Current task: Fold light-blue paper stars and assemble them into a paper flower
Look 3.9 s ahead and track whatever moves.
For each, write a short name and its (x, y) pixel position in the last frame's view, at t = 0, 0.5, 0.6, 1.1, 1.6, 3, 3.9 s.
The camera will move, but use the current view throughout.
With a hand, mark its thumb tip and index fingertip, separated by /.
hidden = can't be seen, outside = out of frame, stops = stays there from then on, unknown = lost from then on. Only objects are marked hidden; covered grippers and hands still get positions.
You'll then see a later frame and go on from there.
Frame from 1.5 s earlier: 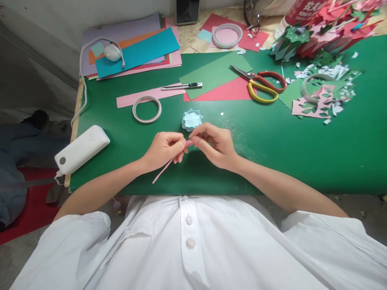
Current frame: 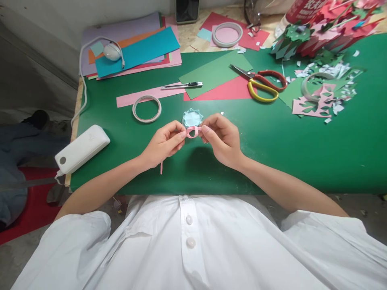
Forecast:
thin pink paper strip: (190, 133) (189, 139) stops
left hand: (193, 131)/(184, 138) (194, 133)/(186, 141) (194, 134)/(186, 142) (193, 138)/(186, 143) (193, 135)/(187, 143) (196, 142)/(192, 148) (196, 143)/(191, 146)
right hand: (202, 126)/(204, 132) (193, 137)/(194, 143) (193, 138)/(195, 144) (192, 140)/(195, 146) (193, 140)/(196, 145) (191, 142)/(189, 141) (192, 141)/(191, 139)

